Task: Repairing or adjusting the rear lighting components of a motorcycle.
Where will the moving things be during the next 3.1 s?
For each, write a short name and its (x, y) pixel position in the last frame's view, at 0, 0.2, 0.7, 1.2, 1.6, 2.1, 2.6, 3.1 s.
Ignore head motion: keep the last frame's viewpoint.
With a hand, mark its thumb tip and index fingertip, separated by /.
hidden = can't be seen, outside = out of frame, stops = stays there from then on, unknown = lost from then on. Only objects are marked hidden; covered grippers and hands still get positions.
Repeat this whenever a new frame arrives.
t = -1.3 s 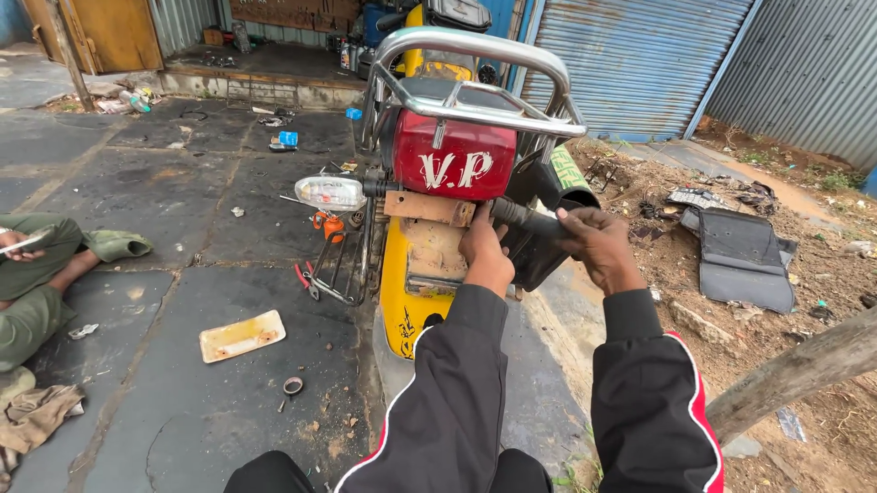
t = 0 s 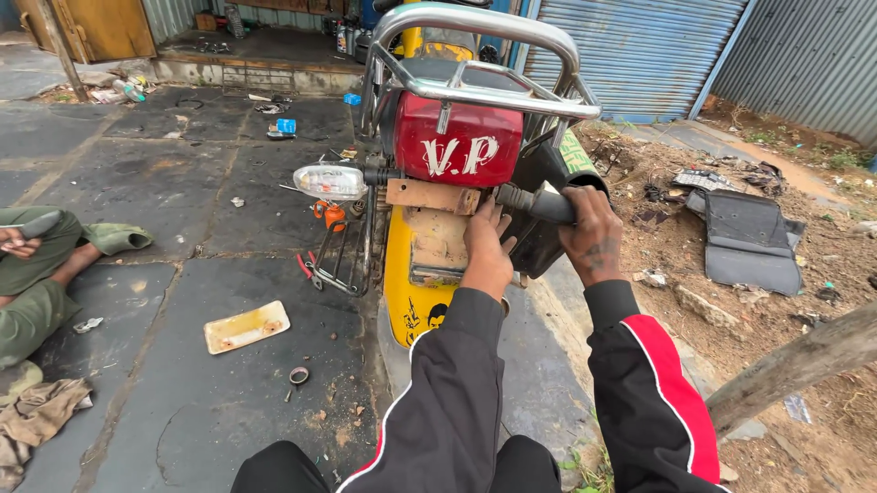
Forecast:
grey turn signal lamp with ribbed black stalk: (543, 204) (543, 209) (546, 208) (536, 220) (542, 211) (533, 218) (538, 207) (521, 234)
right hand: (554, 219)/(564, 189) (558, 211)/(567, 204) (548, 223)/(566, 189) (542, 224)/(539, 207) (529, 235)/(551, 191) (536, 228)/(554, 201) (552, 227)/(547, 193) (518, 259)/(530, 224)

